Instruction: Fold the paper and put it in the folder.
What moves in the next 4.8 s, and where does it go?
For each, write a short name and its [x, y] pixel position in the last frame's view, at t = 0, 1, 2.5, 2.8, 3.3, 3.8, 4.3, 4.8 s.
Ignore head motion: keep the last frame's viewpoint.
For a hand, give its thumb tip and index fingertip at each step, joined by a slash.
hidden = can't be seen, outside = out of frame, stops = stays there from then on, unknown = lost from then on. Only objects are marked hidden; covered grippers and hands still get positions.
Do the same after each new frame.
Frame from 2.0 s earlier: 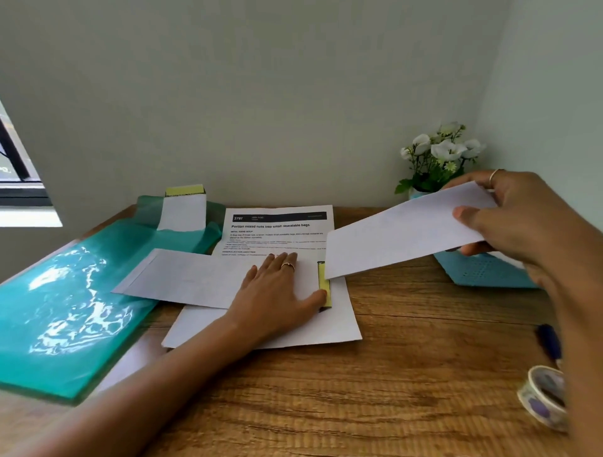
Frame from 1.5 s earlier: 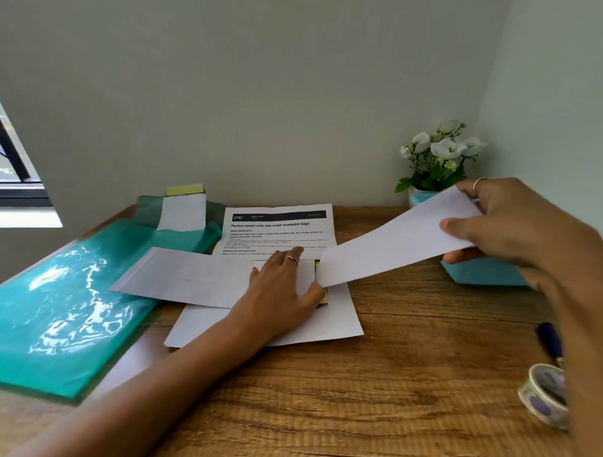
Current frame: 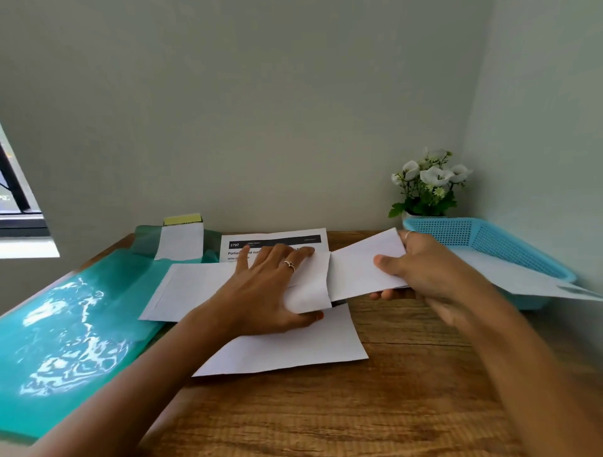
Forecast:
folded white paper: [351, 269] [330, 273] hidden hidden hidden hidden hidden hidden
long white envelope with yellow flap: [231, 287] [223, 286] [263, 343] [296, 366] [285, 391] [297, 400] [322, 378] [338, 316]
left hand: [320, 315]/[312, 244] [313, 308]/[300, 241] [338, 229]/[312, 203] [309, 258]/[317, 245] [299, 270]/[311, 269] [307, 283]/[312, 279] [315, 282]/[316, 260] [286, 239]/[273, 233]
right hand: [373, 256]/[376, 238] [333, 261]/[332, 264] [345, 247]/[350, 214] [341, 258]/[339, 246] [329, 275]/[328, 271] [337, 291]/[333, 277] [347, 255]/[346, 265] [328, 282]/[327, 267]

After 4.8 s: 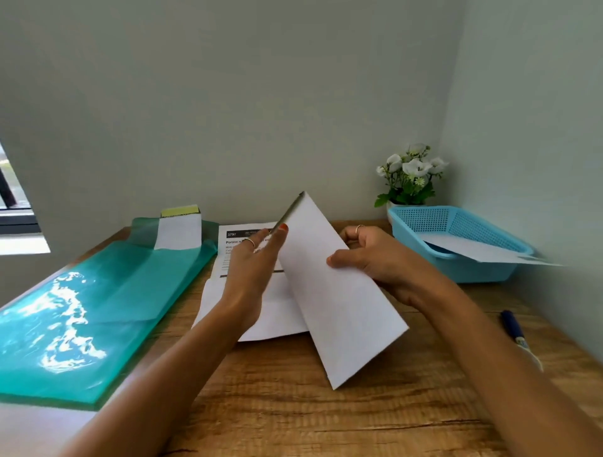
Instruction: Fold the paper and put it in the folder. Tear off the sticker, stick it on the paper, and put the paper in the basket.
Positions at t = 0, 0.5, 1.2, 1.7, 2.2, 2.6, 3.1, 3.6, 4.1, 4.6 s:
long white envelope with yellow flap: [334, 287] [307, 285] [311, 294] [326, 311] [322, 306] stops
roll of patterned stickers: [521, 360] [521, 360] [521, 360] [521, 360] [516, 367] [483, 347] [399, 307] [393, 301] [387, 313] [394, 324]
small sticker with pink print: hidden hidden hidden hidden hidden hidden hidden hidden [398, 306] [402, 322]
left hand: [287, 221]/[273, 219] [288, 240]/[294, 241] [295, 265]/[266, 240] [328, 285]/[318, 241] [398, 306]/[411, 272] [432, 329]/[461, 289] [389, 325]/[399, 288] [392, 319]/[395, 288] [390, 337]/[394, 313] [400, 337]/[412, 312]
right hand: [325, 259]/[323, 247] [286, 251]/[279, 248] [332, 284]/[323, 263] [353, 294]/[340, 267] [507, 389]/[499, 346] [485, 361]/[483, 347] [422, 321]/[403, 304] [416, 303]/[397, 287] [401, 311]/[397, 293] [399, 310]/[392, 299]

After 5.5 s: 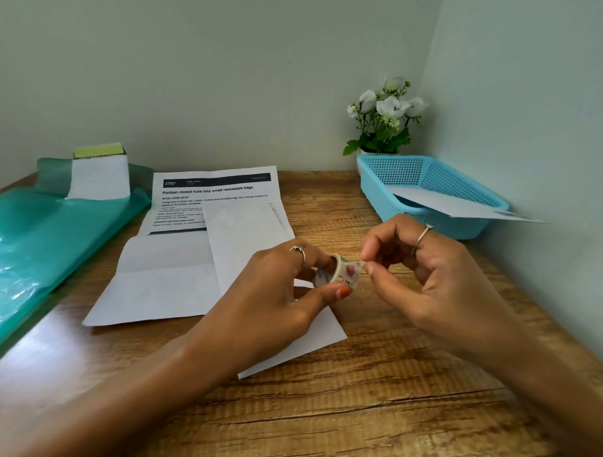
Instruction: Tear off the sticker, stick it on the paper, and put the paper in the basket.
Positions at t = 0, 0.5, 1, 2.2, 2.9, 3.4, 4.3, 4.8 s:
roll of patterned stickers: [336, 274] [330, 270] [322, 266] [432, 333] [433, 345] stops
small sticker with pink print: [351, 270] [352, 269] [352, 268] [401, 240] [335, 299] [309, 321] [314, 319] [312, 314]
left hand: [354, 287]/[352, 263] [354, 282]/[347, 260] [350, 272]/[337, 254] [458, 353]/[458, 316] [265, 276]/[273, 258] [281, 300]/[290, 251] [297, 338]/[292, 247] [300, 338]/[290, 244]
right hand: [359, 273]/[355, 262] [360, 275]/[356, 266] [361, 273]/[358, 264] [390, 235]/[404, 212] [330, 306]/[315, 263] [301, 323]/[270, 285] [302, 329]/[263, 297] [303, 333]/[257, 294]

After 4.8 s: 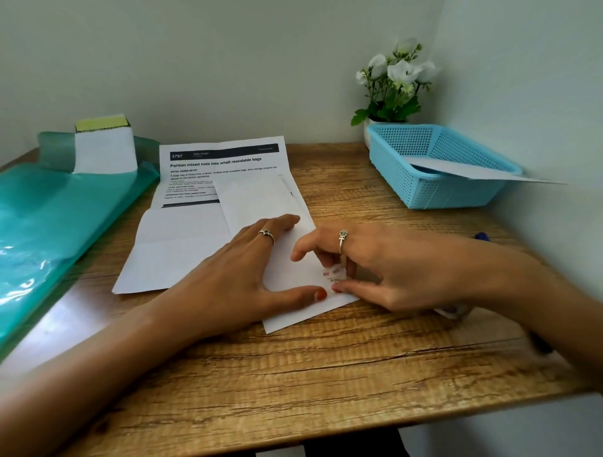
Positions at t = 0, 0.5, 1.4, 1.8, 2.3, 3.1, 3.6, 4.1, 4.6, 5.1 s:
long white envelope with yellow flap: [275, 240] [275, 240] [275, 240] [285, 233] [282, 208] [478, 94] [496, 136] [503, 154] [499, 157] [466, 153]
small sticker with pink print: [334, 276] [335, 277] [335, 281] [335, 281] [319, 271] [556, 129] [560, 162] hidden hidden hidden
left hand: [326, 297]/[308, 211] [338, 282]/[309, 217] [303, 239]/[252, 190] [293, 229]/[243, 190] [250, 194]/[242, 155] [403, 108]/[379, 62] [359, 169]/[353, 131] [349, 172]/[340, 134] [351, 172]/[341, 136] [350, 176]/[341, 140]
right hand: [327, 294]/[282, 258] [326, 287]/[289, 226] [312, 252]/[301, 214] [315, 242]/[304, 214] [318, 225]/[322, 186] [556, 117]/[542, 98] [566, 162]/[546, 153] [586, 171]/[566, 164] [584, 155]/[563, 152] [521, 146]/[511, 150]

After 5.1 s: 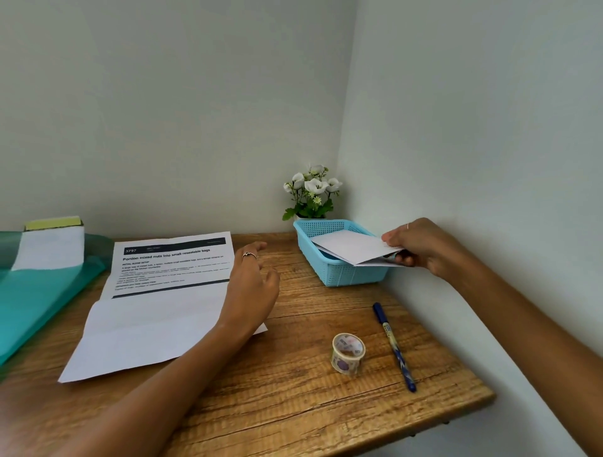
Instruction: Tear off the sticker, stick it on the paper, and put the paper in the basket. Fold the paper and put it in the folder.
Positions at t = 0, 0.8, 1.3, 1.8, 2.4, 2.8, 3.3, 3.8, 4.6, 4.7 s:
printed sheet with black header: [170, 297] [170, 297] [170, 297] [176, 285] [191, 290] [196, 321] [211, 330] [214, 373] stops
left hand: [274, 265]/[266, 238] [235, 246]/[225, 221] [109, 269]/[105, 263] [135, 257]/[127, 254] [138, 268]/[122, 256] [131, 276]/[127, 274] [141, 291]/[144, 279] [122, 315]/[172, 312] [189, 320]/[189, 290] [187, 321]/[189, 289]
right hand: [387, 241]/[384, 243] [346, 204]/[347, 187] [230, 211]/[231, 212] [235, 243]/[241, 240] [233, 260]/[235, 243] [236, 282]/[235, 257] [254, 276]/[258, 247] [260, 282]/[254, 300] [243, 313]/[248, 290] [248, 312]/[261, 306]

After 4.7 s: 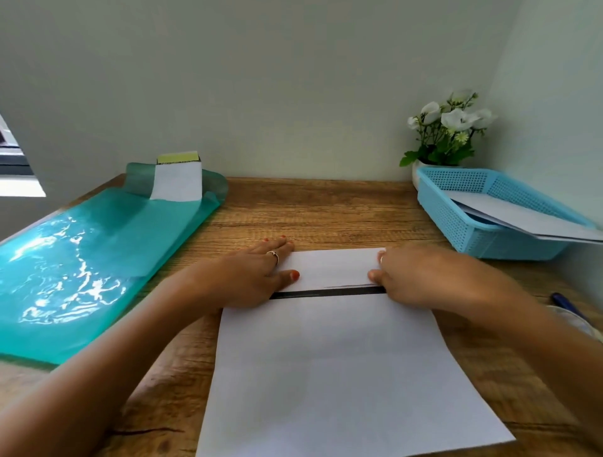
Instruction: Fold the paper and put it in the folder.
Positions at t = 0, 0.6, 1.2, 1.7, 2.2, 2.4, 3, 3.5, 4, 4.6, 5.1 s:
printed sheet with black header: [332, 337] [330, 336] [324, 270] [332, 284] [322, 295] [322, 291] [335, 280] [333, 281] [332, 278] [343, 308] [332, 305]
left hand: [297, 272]/[297, 236] [310, 287]/[303, 246] [275, 227]/[260, 200] [305, 266]/[314, 246] [309, 274]/[320, 243] [310, 273]/[317, 242] [307, 280]/[313, 241] [306, 282]/[309, 240] [300, 287]/[286, 212] [325, 336]/[334, 286] [307, 302]/[311, 263]
right hand: [363, 273]/[376, 267] [361, 282]/[343, 233] [359, 224]/[367, 214] [365, 274]/[363, 257] [314, 275]/[315, 238] [323, 265]/[321, 237] [370, 273]/[352, 218] [372, 273]/[346, 240] [360, 258]/[355, 224] [387, 320]/[375, 295] [324, 323]/[319, 276]

